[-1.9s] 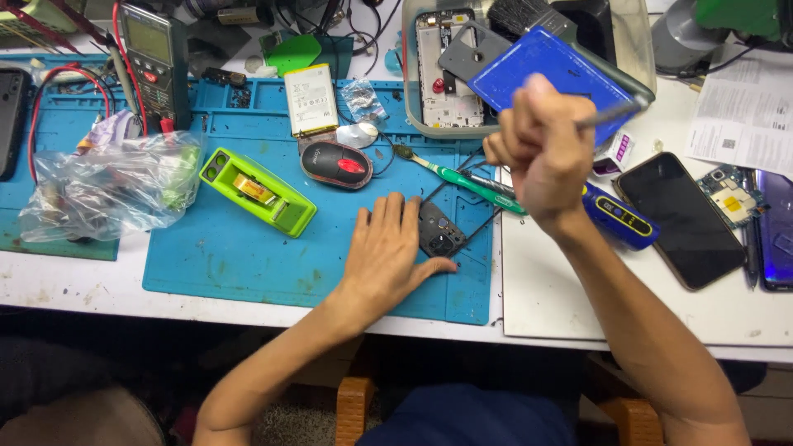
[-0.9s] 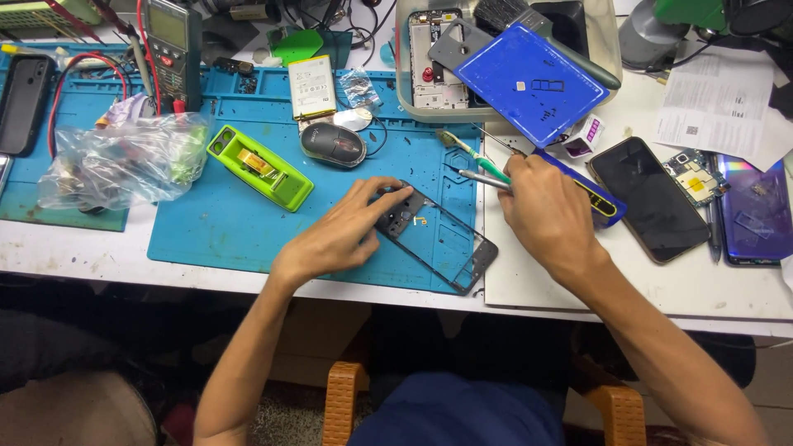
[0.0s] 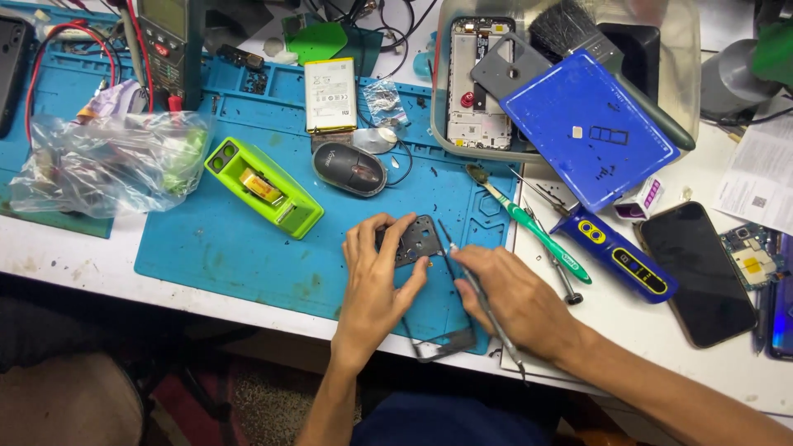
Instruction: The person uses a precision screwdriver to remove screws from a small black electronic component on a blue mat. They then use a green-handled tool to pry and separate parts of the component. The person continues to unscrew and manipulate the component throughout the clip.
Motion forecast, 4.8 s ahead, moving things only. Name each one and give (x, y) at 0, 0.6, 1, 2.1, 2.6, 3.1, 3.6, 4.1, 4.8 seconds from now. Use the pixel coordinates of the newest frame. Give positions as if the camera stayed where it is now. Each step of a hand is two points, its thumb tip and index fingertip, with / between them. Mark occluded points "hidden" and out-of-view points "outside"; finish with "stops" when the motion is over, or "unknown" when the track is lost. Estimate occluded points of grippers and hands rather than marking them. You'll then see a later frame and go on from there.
silver precision knife: (481, 297) (494, 298) (490, 295) (489, 289) (480, 286) (491, 280) (499, 278) (496, 288) (491, 285)
right hand: (458, 281)/(451, 255) (459, 272)/(458, 266) (450, 258)/(453, 260) (448, 256)/(461, 259) (439, 253)/(446, 252) (447, 248)/(457, 252) (449, 249)/(459, 251) (446, 252)/(458, 253) (442, 249)/(455, 253)

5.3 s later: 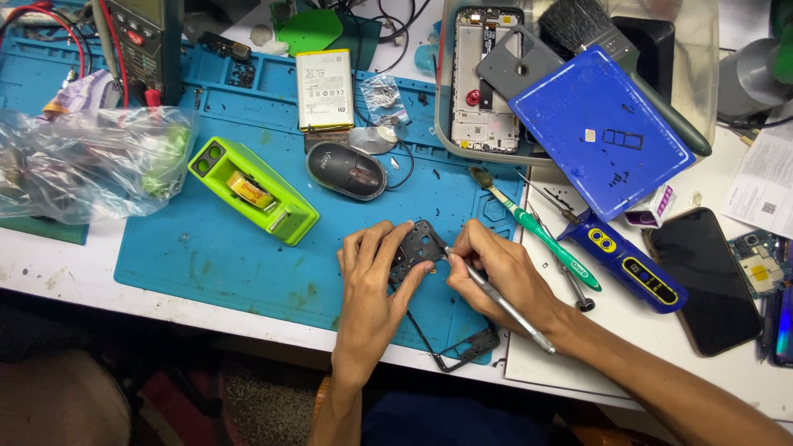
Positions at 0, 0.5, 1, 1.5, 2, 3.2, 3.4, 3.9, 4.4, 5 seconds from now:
black phone mid-frame: (441, 295) (441, 295) (441, 295) (441, 295) (436, 296) (407, 299) (407, 297) (406, 297) (396, 296) (389, 291)
silver precision knife: (498, 299) (510, 327) (504, 326) (488, 310) (495, 304) (500, 303) (499, 308) (501, 291) (513, 300) (514, 317)
left hand: (431, 266)/(413, 225) (430, 265)/(412, 226) (430, 265)/(415, 228) (428, 266)/(415, 229) (424, 264)/(414, 226) (435, 272)/(404, 235) (437, 274)/(405, 235) (433, 279)/(406, 240) (430, 292)/(415, 243) (426, 302)/(416, 253)

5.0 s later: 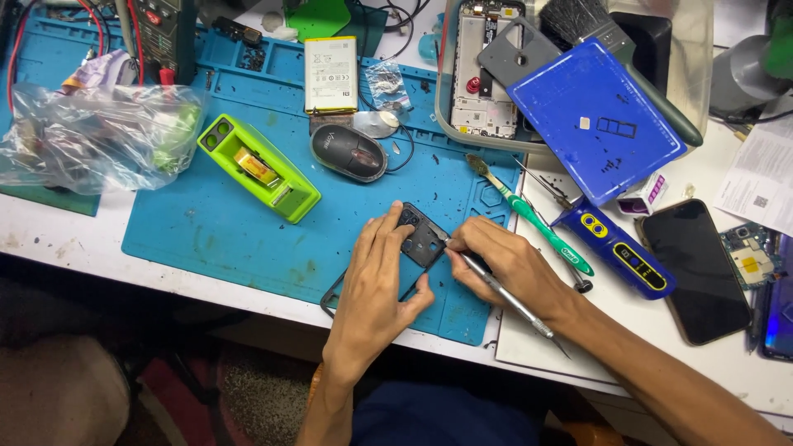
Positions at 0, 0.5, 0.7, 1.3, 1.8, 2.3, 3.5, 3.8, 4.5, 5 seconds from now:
silver precision knife: (506, 295) (498, 279) (495, 275) (500, 266) (524, 234) (516, 244) (521, 241) (520, 241) (518, 248) (523, 248)
left hand: (421, 281)/(413, 232) (423, 282)/(415, 233) (423, 281)/(415, 232) (419, 282)/(413, 239) (400, 296)/(427, 249) (402, 296)/(428, 250) (401, 297)/(427, 251) (400, 299)/(422, 253) (400, 300)/(424, 253) (400, 296)/(423, 244)
right hand: (449, 250)/(454, 257) (444, 246)/(452, 251) (443, 244)/(449, 247) (452, 234)/(456, 225) (468, 229)/(469, 225) (460, 238)/(460, 231) (461, 235)/(464, 235) (459, 235)/(462, 236) (456, 239)/(462, 238) (457, 237)/(471, 242)

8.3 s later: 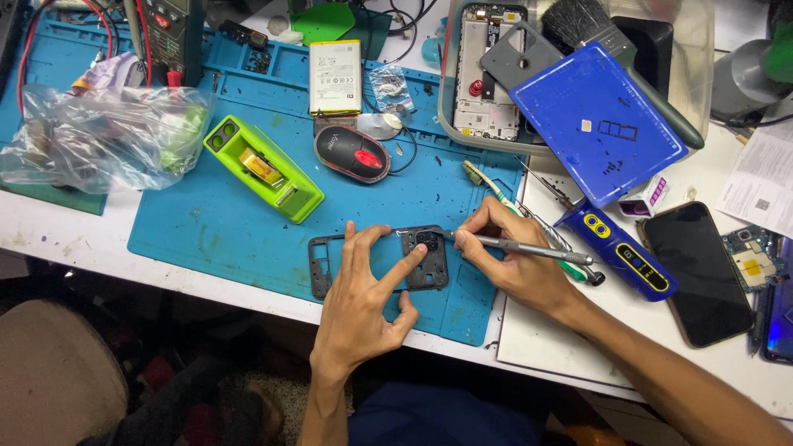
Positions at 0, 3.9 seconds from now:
silver precision knife: (520, 247) (456, 290)
left hand: (403, 294)/(425, 244) (200, 390)/(159, 396)
right hand: (457, 236)/(469, 240) (408, 305)/(441, 270)

